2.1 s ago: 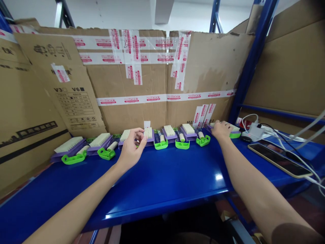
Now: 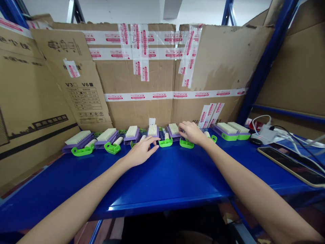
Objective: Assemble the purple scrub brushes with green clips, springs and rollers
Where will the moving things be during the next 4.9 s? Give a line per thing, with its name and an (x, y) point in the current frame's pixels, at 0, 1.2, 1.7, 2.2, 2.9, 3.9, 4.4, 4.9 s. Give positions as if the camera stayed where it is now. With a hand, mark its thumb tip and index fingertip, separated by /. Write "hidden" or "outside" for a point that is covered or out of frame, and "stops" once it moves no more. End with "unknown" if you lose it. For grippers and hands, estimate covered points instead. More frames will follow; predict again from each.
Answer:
left hand: (158, 146)/(160, 141) (158, 148)/(160, 140) (158, 148)/(157, 147) (158, 148)/(159, 143) (158, 148)/(159, 138) stops
right hand: (179, 132)/(180, 132) (172, 138)/(173, 141) (170, 138)/(171, 140) (170, 138)/(170, 139) (175, 134)/(175, 134) (188, 129)/(197, 126) (191, 128)/(198, 127) (193, 123)/(200, 121)

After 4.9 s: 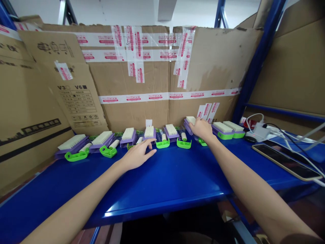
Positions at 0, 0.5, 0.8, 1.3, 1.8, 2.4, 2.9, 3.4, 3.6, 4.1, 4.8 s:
purple scrub brush with white bristles: (190, 124) (174, 126) (165, 135) (163, 149) (164, 154) (164, 155) stops
left hand: (155, 150)/(156, 140) (152, 139)/(149, 127) (154, 141)/(150, 128) (161, 155)/(158, 139) (162, 163)/(159, 149) (163, 165)/(161, 148) (162, 166)/(158, 148) (161, 152)/(157, 150) (161, 151)/(155, 151) (160, 152)/(152, 152) (160, 151)/(152, 152)
right hand: (190, 123)/(197, 121) (174, 125)/(175, 117) (166, 136)/(166, 129) (163, 152)/(159, 143) (165, 161)/(161, 149) (167, 162)/(162, 150) (166, 162)/(161, 150) (164, 141)/(166, 143) (167, 136)/(172, 139) (164, 143)/(169, 144) (183, 124)/(186, 129)

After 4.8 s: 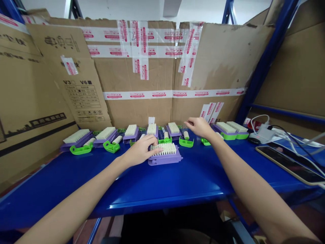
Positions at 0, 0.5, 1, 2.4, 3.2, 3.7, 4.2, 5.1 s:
green plastic clip: (206, 142) (209, 141) (209, 141) (154, 126) (150, 128) (151, 131) (152, 130) (161, 124)
left hand: (163, 148)/(154, 149) (163, 151)/(162, 145) (165, 161)/(161, 147) (152, 130)/(153, 127) (154, 132)/(150, 122) (155, 132)/(147, 127) (154, 131)/(147, 128) (168, 165)/(169, 144)
right hand: (186, 123)/(189, 128) (198, 136)/(202, 136) (195, 138)/(205, 138) (167, 136)/(154, 129) (161, 135)/(162, 133) (163, 132)/(161, 130) (159, 133)/(161, 131) (166, 124)/(169, 122)

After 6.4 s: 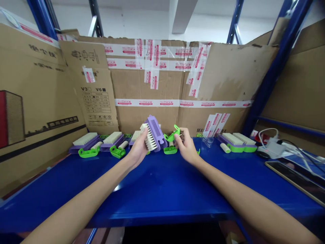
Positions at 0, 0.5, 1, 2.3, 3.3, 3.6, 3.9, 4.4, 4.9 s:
purple scrub brush with white bristles: (153, 134) (151, 136) (152, 138) (162, 139) (153, 134) (154, 134) (155, 135) (157, 135) (164, 136)
green plastic clip: (173, 134) (175, 140) (177, 140) (180, 140) (174, 141) (168, 145) (169, 143) (171, 143) (179, 139)
left hand: (151, 126)/(158, 126) (142, 124)/(151, 127) (149, 126)/(151, 130) (163, 139)/(161, 133) (152, 130)/(150, 131) (154, 130)/(152, 130) (154, 130)/(152, 130) (157, 132)/(154, 131) (160, 137)/(153, 130)
right hand: (176, 135)/(177, 133) (176, 136)/(177, 139) (176, 135)/(178, 142) (179, 132)/(177, 136) (174, 137)/(176, 140) (170, 138)/(173, 143) (172, 137)/(173, 141) (172, 137)/(174, 140) (179, 132)/(180, 134)

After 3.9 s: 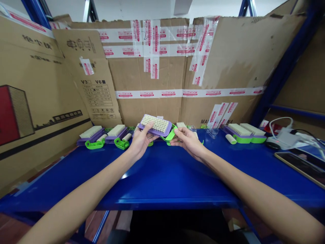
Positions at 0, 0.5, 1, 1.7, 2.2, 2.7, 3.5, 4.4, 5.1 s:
purple scrub brush with white bristles: (155, 126) (158, 127) (164, 127) (165, 129) (166, 132) (168, 137) (169, 139) (165, 140) (162, 143)
green plastic clip: (170, 134) (172, 134) (181, 130) (181, 121) (181, 122) (178, 124) (177, 127) (180, 131) (180, 137)
left hand: (155, 122)/(153, 122) (157, 124)/(155, 122) (160, 128)/(154, 121) (167, 137)/(154, 124) (168, 140)/(159, 126) (170, 147)/(169, 127) (172, 150)/(171, 129) (163, 128)/(171, 131) (163, 132)/(167, 136)
right hand: (172, 129)/(175, 132) (173, 129)/(175, 132) (181, 123)/(181, 125) (183, 122)/(182, 120) (183, 123)/(182, 121) (180, 126)/(179, 123) (181, 127)/(178, 124) (179, 128)/(172, 127) (171, 149)/(171, 135)

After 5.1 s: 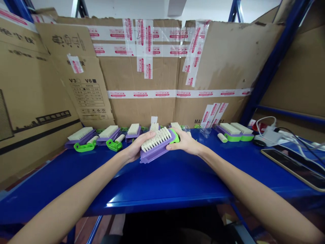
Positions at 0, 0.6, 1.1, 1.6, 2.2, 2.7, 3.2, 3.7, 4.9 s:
purple scrub brush with white bristles: (157, 144) (158, 144) (160, 138) (159, 132) (158, 131) (159, 134) (158, 130) (159, 131) (166, 139)
green plastic clip: (175, 137) (175, 141) (175, 139) (170, 140) (169, 142) (164, 147) (164, 143) (162, 145) hidden
left hand: (157, 132)/(161, 136) (158, 131)/(161, 135) (154, 124)/(158, 132) (156, 130)/(149, 123) (157, 131)/(146, 119) (159, 134)/(148, 120) (157, 128)/(151, 123) (162, 135)/(157, 128) (163, 138)/(165, 126)
right hand: (165, 149)/(165, 135) (163, 153)/(164, 136) (163, 146)/(166, 131) (163, 142)/(167, 127) (165, 145)/(167, 127) (164, 148)/(163, 129) (162, 145)/(165, 129) (161, 148)/(163, 132) (167, 134)/(167, 129)

